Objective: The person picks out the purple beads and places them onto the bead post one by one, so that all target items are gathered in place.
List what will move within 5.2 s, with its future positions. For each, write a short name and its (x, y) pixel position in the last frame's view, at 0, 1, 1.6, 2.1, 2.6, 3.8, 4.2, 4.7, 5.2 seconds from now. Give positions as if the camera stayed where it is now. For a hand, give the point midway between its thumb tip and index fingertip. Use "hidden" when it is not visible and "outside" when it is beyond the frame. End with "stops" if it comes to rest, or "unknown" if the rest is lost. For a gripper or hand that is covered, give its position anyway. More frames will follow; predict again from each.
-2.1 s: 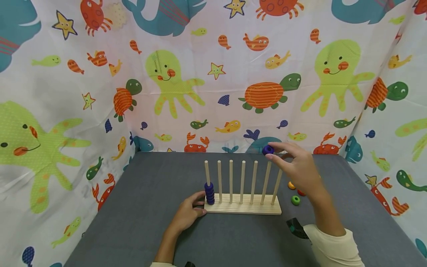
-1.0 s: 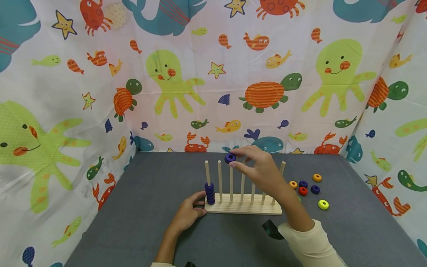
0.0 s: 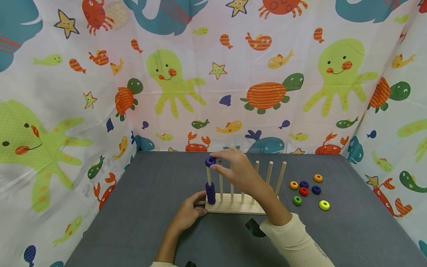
purple bead: (210, 162) (210, 182) stops
right hand: (213, 161) (213, 160) (235, 160) (256, 164) (278, 164) (308, 158) (314, 162) (316, 170) (315, 181)

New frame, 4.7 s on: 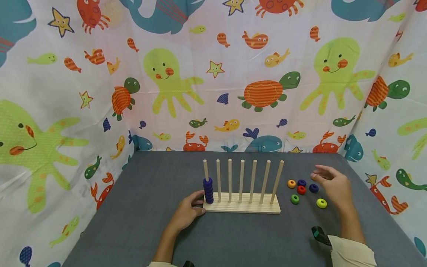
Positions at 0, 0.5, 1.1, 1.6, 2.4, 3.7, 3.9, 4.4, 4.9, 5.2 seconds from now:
purple bead: (314, 188) (314, 188) (313, 188) (313, 188) (314, 182) (295, 157) (291, 154) (271, 152) (255, 153) (243, 154)
right hand: (313, 169) (312, 179) (313, 184) (313, 186) (314, 180) (295, 156) (292, 152) (273, 153) (257, 153) (246, 155)

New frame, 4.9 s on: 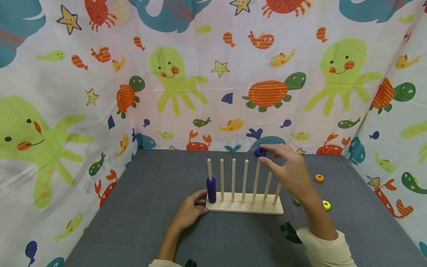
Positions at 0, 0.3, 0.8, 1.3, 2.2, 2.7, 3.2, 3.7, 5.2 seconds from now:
purple bead: (260, 153) (248, 154) (229, 157) (214, 159) (210, 176) stops
right hand: (262, 154) (251, 155) (232, 158) (217, 160) (212, 159) (221, 158) (247, 156) (275, 156) (306, 164)

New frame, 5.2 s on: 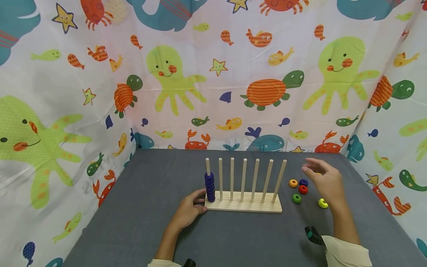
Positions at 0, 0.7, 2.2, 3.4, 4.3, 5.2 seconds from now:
purple bead: (304, 182) (304, 182) (302, 185) (302, 169) (294, 153) (257, 149)
right hand: (305, 162) (305, 176) (303, 185) (302, 167) (294, 152) (258, 151)

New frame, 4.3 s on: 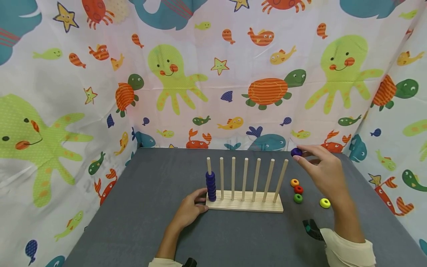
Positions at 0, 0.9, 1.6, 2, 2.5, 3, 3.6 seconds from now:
purple bead: (296, 153) (259, 149) (230, 155) (218, 158) (212, 158) (209, 156) (209, 170)
right hand: (296, 152) (260, 150) (231, 156) (220, 159) (213, 159) stops

